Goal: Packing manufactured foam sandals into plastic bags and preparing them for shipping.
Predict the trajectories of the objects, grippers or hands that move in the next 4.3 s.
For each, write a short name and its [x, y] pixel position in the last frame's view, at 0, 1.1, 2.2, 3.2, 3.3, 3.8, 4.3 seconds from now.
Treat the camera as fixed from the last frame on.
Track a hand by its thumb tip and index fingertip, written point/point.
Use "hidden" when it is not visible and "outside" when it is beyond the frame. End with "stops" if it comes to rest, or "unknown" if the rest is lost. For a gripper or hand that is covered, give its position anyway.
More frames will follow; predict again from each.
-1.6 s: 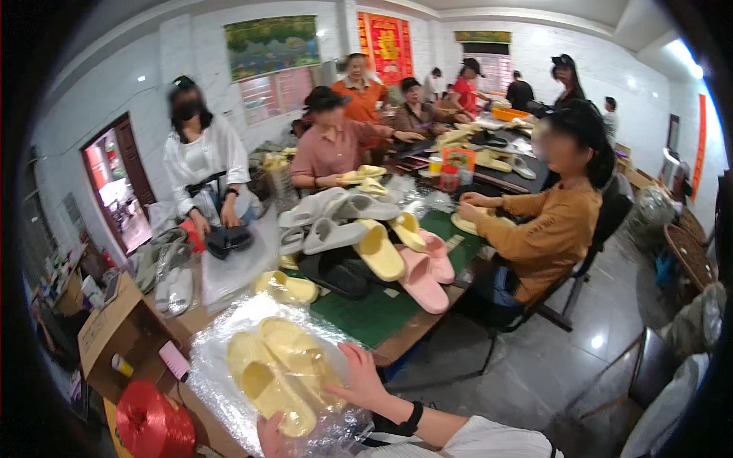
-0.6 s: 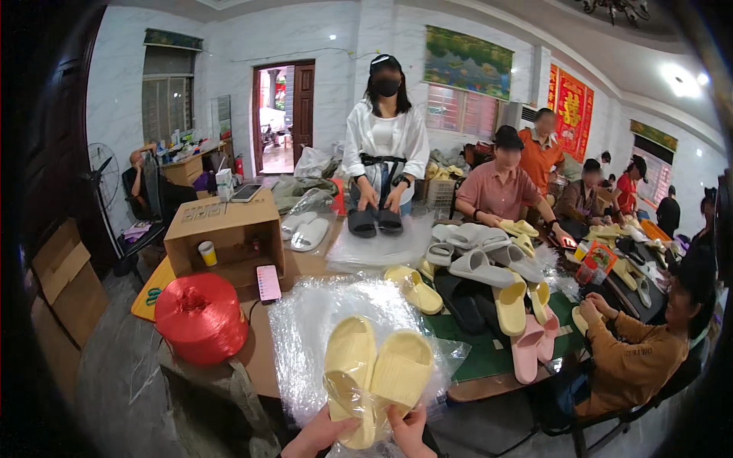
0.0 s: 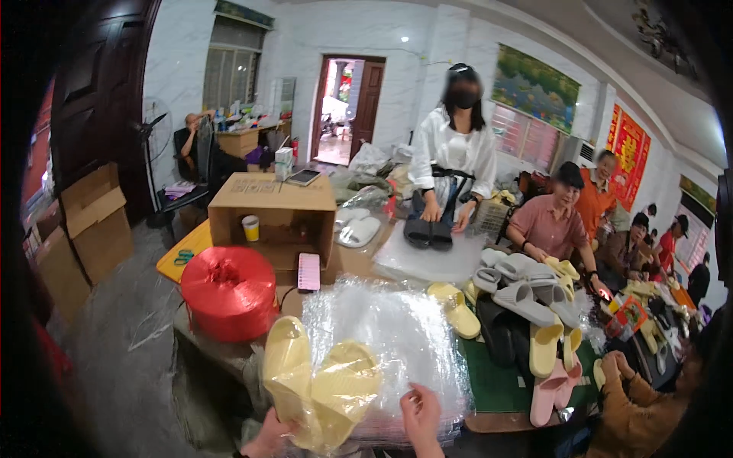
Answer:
bagged pair of yellow sandals: [318, 387] [211, 373] hidden hidden hidden hidden hidden
pair of pink sandals: [554, 389] [554, 389] [554, 389] [551, 382] [546, 389] [509, 413] [386, 372]
left hand: [297, 422]/[295, 399] [209, 374]/[223, 379] unknown
right hand: [395, 405]/[406, 388] [397, 390]/[407, 376] [407, 390]/[416, 378] [554, 384]/[560, 381] [551, 390]/[557, 387] [515, 408]/[521, 399] [399, 370]/[401, 356]

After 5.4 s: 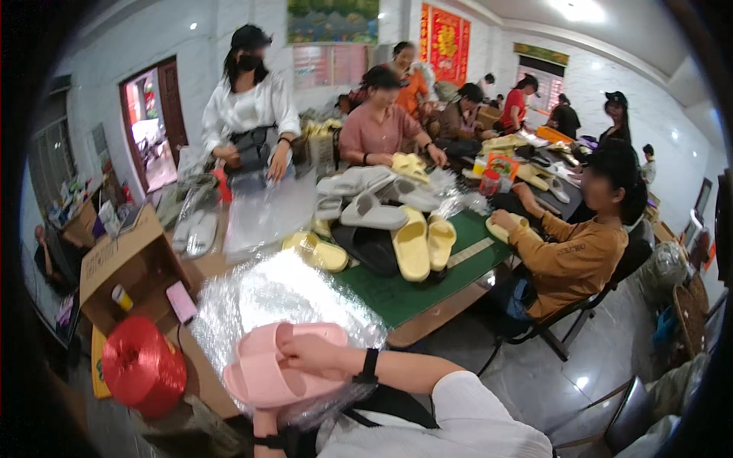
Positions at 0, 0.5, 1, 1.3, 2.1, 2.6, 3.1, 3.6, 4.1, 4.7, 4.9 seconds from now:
pair of pink sandals: [286, 364] [303, 329] [309, 328] [310, 328] [328, 320] [345, 321] [405, 315] [409, 314] [400, 319] [383, 336] [374, 347]
clear plastic bag: [284, 315] [284, 315] [284, 315] [284, 315] [284, 315] [284, 315] [284, 315] [284, 315] [284, 315] [249, 345] [249, 347]
left hand: [278, 421]/[266, 405] [288, 380]/[269, 353] [290, 377]/[271, 356] [290, 374]/[272, 352] [293, 374]/[273, 354] [292, 376]/[272, 354] [319, 401]/[301, 374] [300, 375]/[295, 361] [312, 383]/[305, 368] [273, 365]/[289, 362] [274, 366]/[287, 363]
right hand: [287, 364]/[282, 358] [304, 331]/[307, 321] [299, 333]/[313, 331] [298, 324]/[313, 325] [324, 311]/[333, 314] [343, 317]/[352, 322] [415, 315]/[414, 319] [422, 317]/[415, 310] [414, 320]/[408, 310] [399, 342]/[399, 333] [392, 354]/[391, 345]

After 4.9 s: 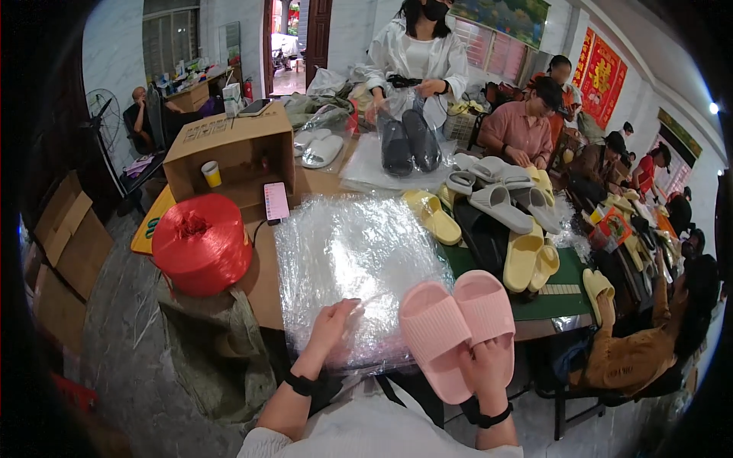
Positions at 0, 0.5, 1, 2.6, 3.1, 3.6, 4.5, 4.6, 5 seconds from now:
pair of pink sandals: [458, 332] [438, 342] [392, 314] [375, 281] stops
left hand: [345, 302]/[356, 304] [372, 329]/[376, 302] [400, 356]/[424, 340] [363, 333]/[364, 307] [361, 339]/[361, 311] [357, 339]/[358, 312] [333, 327]/[320, 301] [332, 328]/[318, 305] [340, 338]/[324, 320]
right hand: [464, 346]/[469, 338] [437, 355]/[446, 350] [406, 332]/[406, 320] unknown

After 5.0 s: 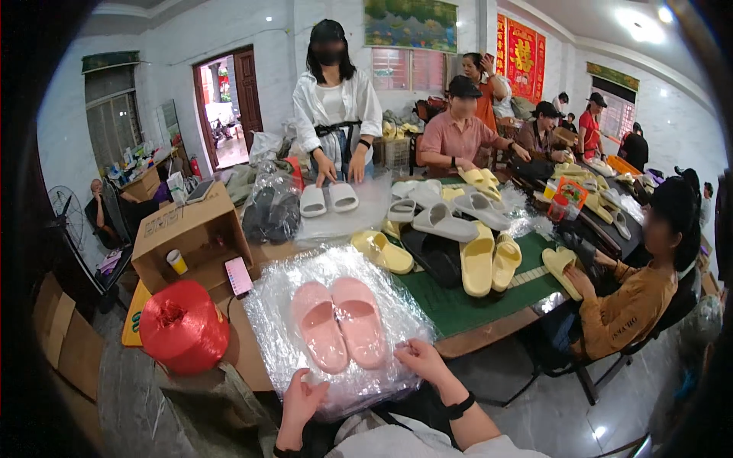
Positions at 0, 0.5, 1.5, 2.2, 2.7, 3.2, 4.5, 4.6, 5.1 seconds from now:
left hand: [326, 385]/[308, 374] [360, 415]/[333, 369] [316, 397]/[299, 375] [293, 400]/[296, 396] [282, 375]/[298, 373] [325, 391]/[325, 385] [321, 383]/[319, 379] [322, 382]/[319, 377] [334, 374]/[321, 354]
right hand: [394, 354]/[399, 348] [398, 351]/[401, 336] [401, 358]/[407, 341] [397, 361]/[399, 345] [400, 369]/[398, 364] [400, 367]/[401, 369] [415, 344]/[417, 339] [414, 343]/[418, 337] [362, 367]/[361, 342]

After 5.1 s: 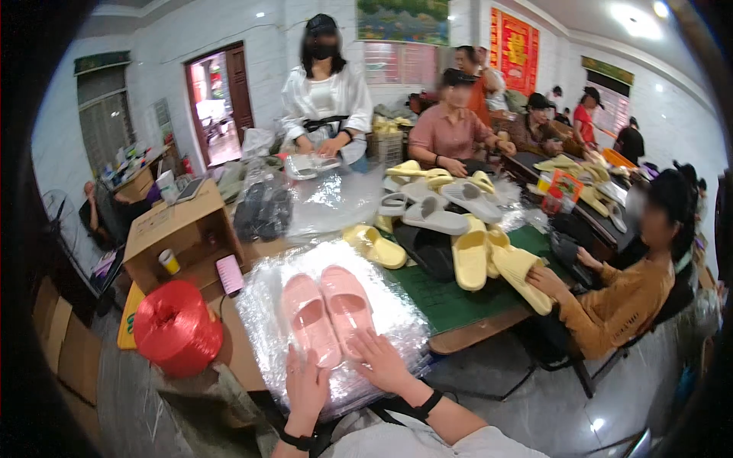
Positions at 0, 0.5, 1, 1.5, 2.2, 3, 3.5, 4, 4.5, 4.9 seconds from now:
pair of pink sandals: [329, 315] [327, 313] [322, 313] [335, 310] [254, 362] [237, 410] [255, 423] [255, 423] hidden hidden
clear plastic bag: [330, 318] [326, 316] [321, 316] [337, 313] [262, 361] [243, 410] [258, 426] [258, 426] hidden hidden
green woven sack: [218, 412] [218, 412] [218, 412] [218, 412] [218, 412] [218, 412] [200, 424] [200, 419] [183, 423] [153, 417]
left hand: [326, 372]/[312, 352] [296, 345]/[279, 338] [314, 358]/[310, 341] [317, 369]/[312, 344] [271, 421]/[256, 404] [233, 412]/[246, 407] outside [292, 454]/[292, 451] outside outside
right hand: [354, 365]/[352, 339] [350, 367]/[349, 338] [362, 357]/[370, 329] [376, 353]/[375, 341] [379, 355]/[380, 328] [380, 352]/[382, 329] [383, 349]/[385, 326] [386, 348]/[389, 325] [382, 348]/[387, 326] [381, 350]/[385, 327]

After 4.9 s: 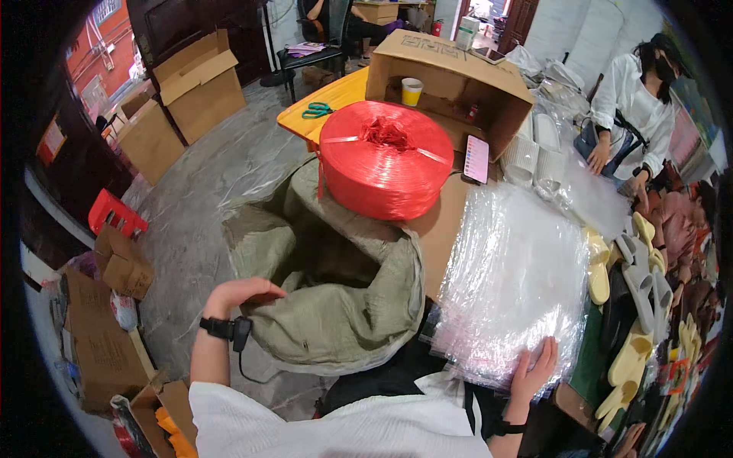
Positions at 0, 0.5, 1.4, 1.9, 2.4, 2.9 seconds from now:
green woven sack: [324, 275] [345, 241] [355, 264] [335, 275] [347, 277] [325, 262]
left hand: [274, 290]/[279, 296] [368, 240]/[362, 228] [394, 246]/[390, 238] [378, 264]/[375, 257] [338, 325]/[334, 318] [316, 299]/[316, 297]
right hand: [528, 352]/[549, 339] [528, 365]/[549, 350] [529, 366]/[551, 351] [527, 366]/[550, 353] [531, 358]/[552, 347] [533, 352]/[553, 341]

